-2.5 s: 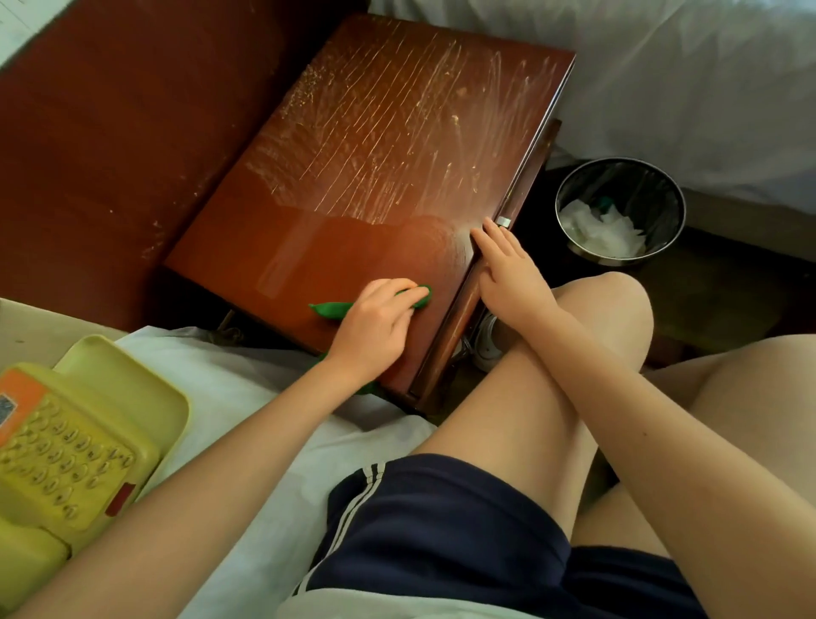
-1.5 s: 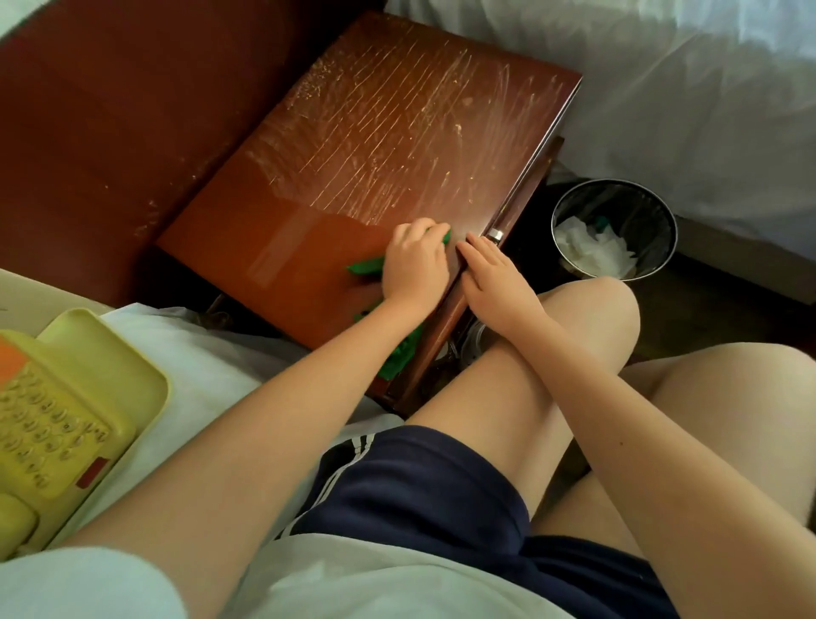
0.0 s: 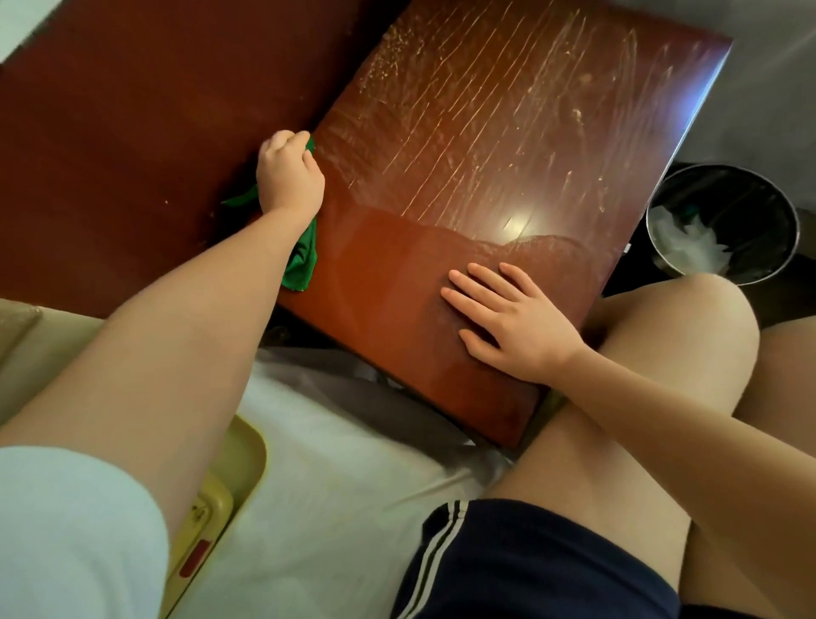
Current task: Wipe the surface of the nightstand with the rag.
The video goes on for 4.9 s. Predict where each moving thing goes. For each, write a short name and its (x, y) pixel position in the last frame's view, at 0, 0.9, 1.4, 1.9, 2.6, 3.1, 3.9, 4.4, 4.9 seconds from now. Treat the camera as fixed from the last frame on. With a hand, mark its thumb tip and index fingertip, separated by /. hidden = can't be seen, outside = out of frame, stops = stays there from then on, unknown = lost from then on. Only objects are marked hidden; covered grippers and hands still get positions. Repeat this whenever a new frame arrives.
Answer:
green rag: (288, 217) (334, 288) (297, 219) (292, 203) (339, 293) (297, 226) (296, 198) (322, 269) (311, 243)
left hand: (299, 147)/(298, 125) (371, 264)/(388, 243) (311, 152)/(313, 130) (312, 138)/(318, 117) (382, 277)/(406, 261) (327, 167)/(330, 139) (319, 138)/(333, 120) (363, 237)/(386, 219) (353, 207)/(375, 191)

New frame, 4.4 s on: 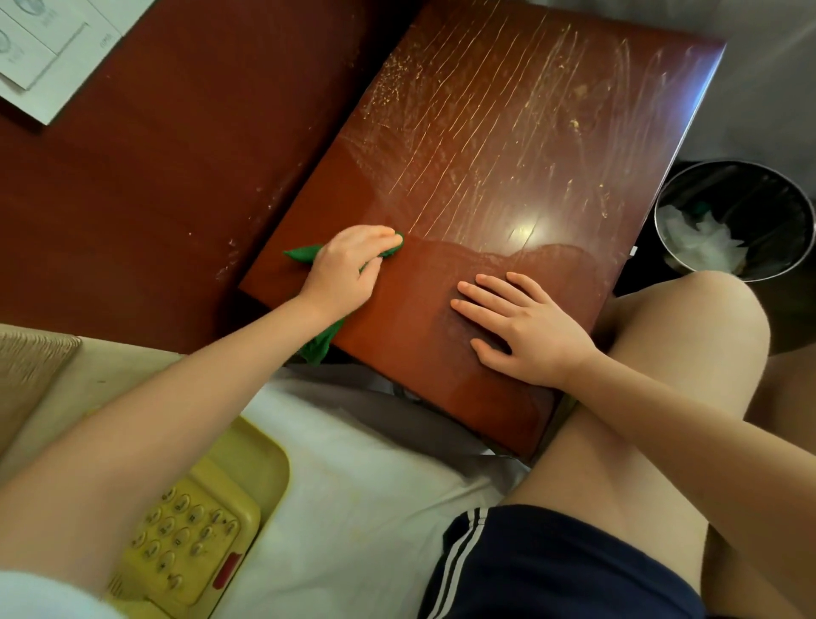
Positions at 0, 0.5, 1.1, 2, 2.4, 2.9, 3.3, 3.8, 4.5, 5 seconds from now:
green rag: (335, 287) (324, 263) (318, 203) (362, 314) (346, 300) (313, 214) (318, 197) (320, 209) (363, 303) (334, 248)
left hand: (373, 255)/(394, 236) (362, 227)/(383, 210) (325, 141)/(332, 121) (402, 286)/(426, 266) (382, 257)/(403, 237) (327, 156)/(335, 136) (328, 138)/(337, 116) (349, 154)/(362, 133) (405, 284)/(432, 265) (367, 196)/(384, 179)

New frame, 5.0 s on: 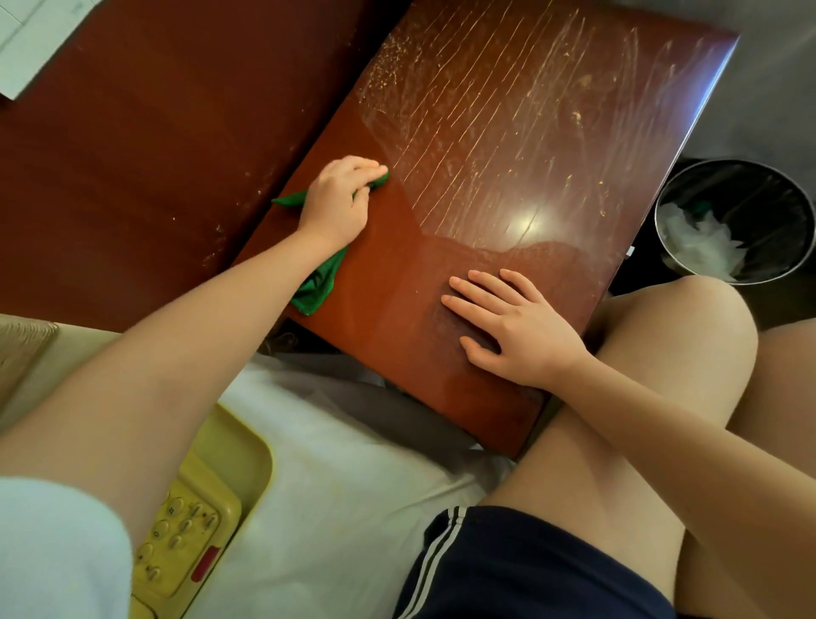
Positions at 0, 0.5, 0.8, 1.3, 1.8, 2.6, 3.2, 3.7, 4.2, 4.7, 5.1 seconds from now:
green rag: (325, 237) (325, 182) (326, 177) (327, 201) (346, 266) (329, 196) (352, 247) (349, 275) (339, 221) (371, 263) (367, 283)
left hand: (359, 185)/(378, 167) (329, 118)/(339, 94) (334, 115)/(348, 94) (358, 147)/(374, 128) (397, 244)/(423, 229) (349, 136)/(362, 115) (395, 207)/(420, 188) (398, 240)/(423, 225) (362, 157)/(376, 136) (416, 222)/(442, 205) (417, 243)/(442, 229)

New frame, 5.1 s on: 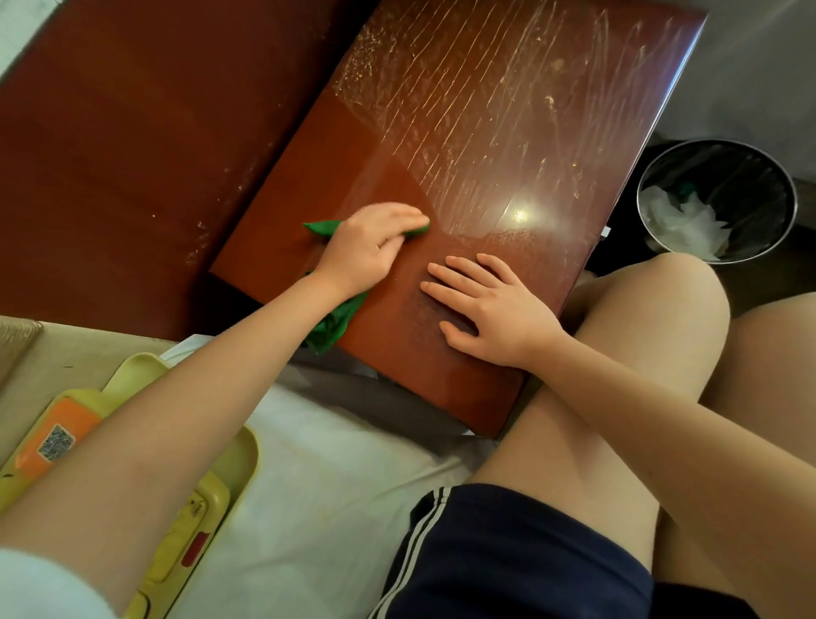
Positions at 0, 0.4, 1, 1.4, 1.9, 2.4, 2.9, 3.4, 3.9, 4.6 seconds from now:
green rag: (348, 273) (332, 285) (457, 374) (392, 337) (428, 333) (378, 290) (410, 329) (405, 273) (389, 319) (428, 287)
left hand: (396, 232)/(420, 217) (354, 219)/(365, 198) (501, 343)/(510, 322) (425, 296)/(441, 274) (474, 288)/(492, 264) (393, 222)/(399, 198) (452, 287)/(474, 266) (412, 202)/(419, 176) (426, 279)/(446, 260) (458, 221)/(474, 198)
right hand: (440, 317)/(425, 280) (443, 316)/(428, 278) (516, 295)/(495, 281) (520, 307)/(505, 265) (517, 282)/(516, 241) (514, 271)/(523, 228) (507, 273)/(520, 229) stops

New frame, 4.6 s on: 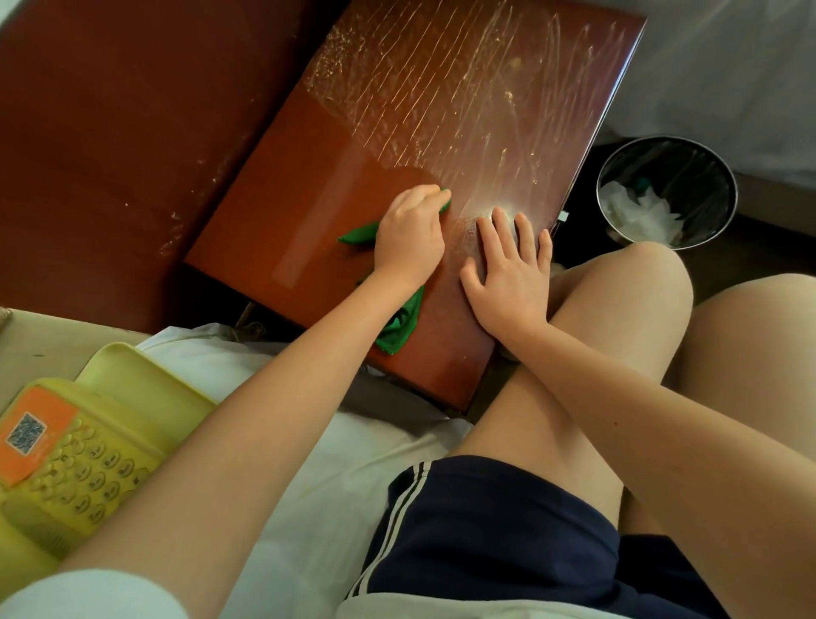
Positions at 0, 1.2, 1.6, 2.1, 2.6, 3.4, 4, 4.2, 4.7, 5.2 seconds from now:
green rag: (400, 272) (398, 293) (341, 267) (398, 256) (341, 264) (352, 283) (399, 234) (394, 276) (363, 247) (389, 269)
left hand: (426, 207)/(442, 187) (440, 240)/(458, 222) (367, 205)/(381, 185) (428, 190)/(443, 172) (368, 200)/(382, 181) (397, 246)/(419, 230) (423, 171)/(438, 148) (440, 227)/(457, 214) (382, 179)/(389, 157) (437, 228)/(460, 212)

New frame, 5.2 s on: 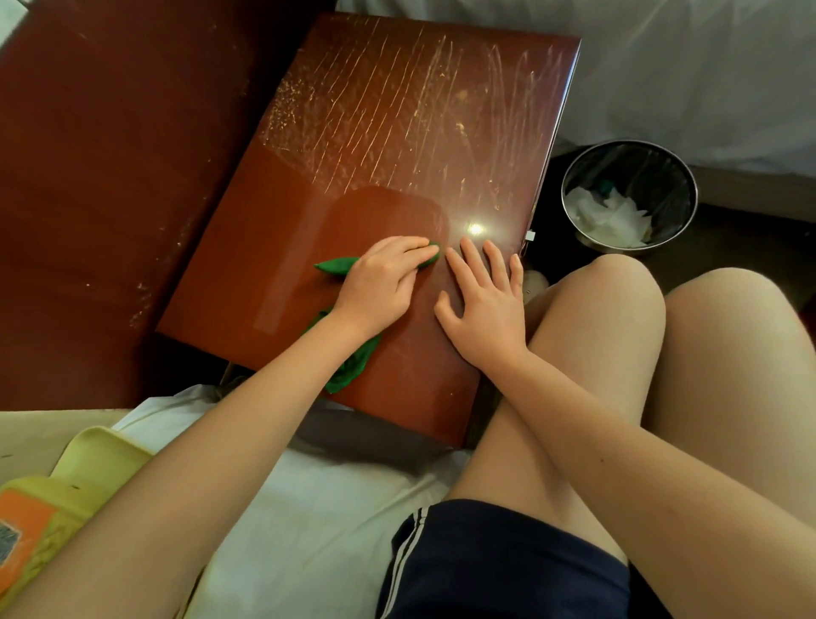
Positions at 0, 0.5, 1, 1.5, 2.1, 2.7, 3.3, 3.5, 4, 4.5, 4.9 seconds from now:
green rag: (365, 311) (372, 283) (335, 322) (396, 282) (371, 326) (416, 307) (427, 274) (439, 284) (404, 299) (441, 308) (381, 305)
left hand: (407, 266)/(428, 246) (389, 217)/(398, 192) (375, 270)/(395, 252) (423, 218)/(431, 198) (410, 268)/(415, 249) (458, 265)/(475, 251) (454, 219)/(466, 202) (483, 241)/(500, 229) (439, 249)/(454, 233) (492, 277)/(512, 265) (413, 250)/(425, 233)
right hand: (442, 287)/(451, 247) (443, 286)/(454, 244) (443, 287)/(459, 240) (452, 285)/(475, 237) (466, 293)/(494, 240) (467, 299)/(491, 247) (472, 296)/(505, 241) (470, 298)/(507, 239) (473, 300)/(514, 238) (540, 274)/(528, 233) (498, 273)/(494, 236)

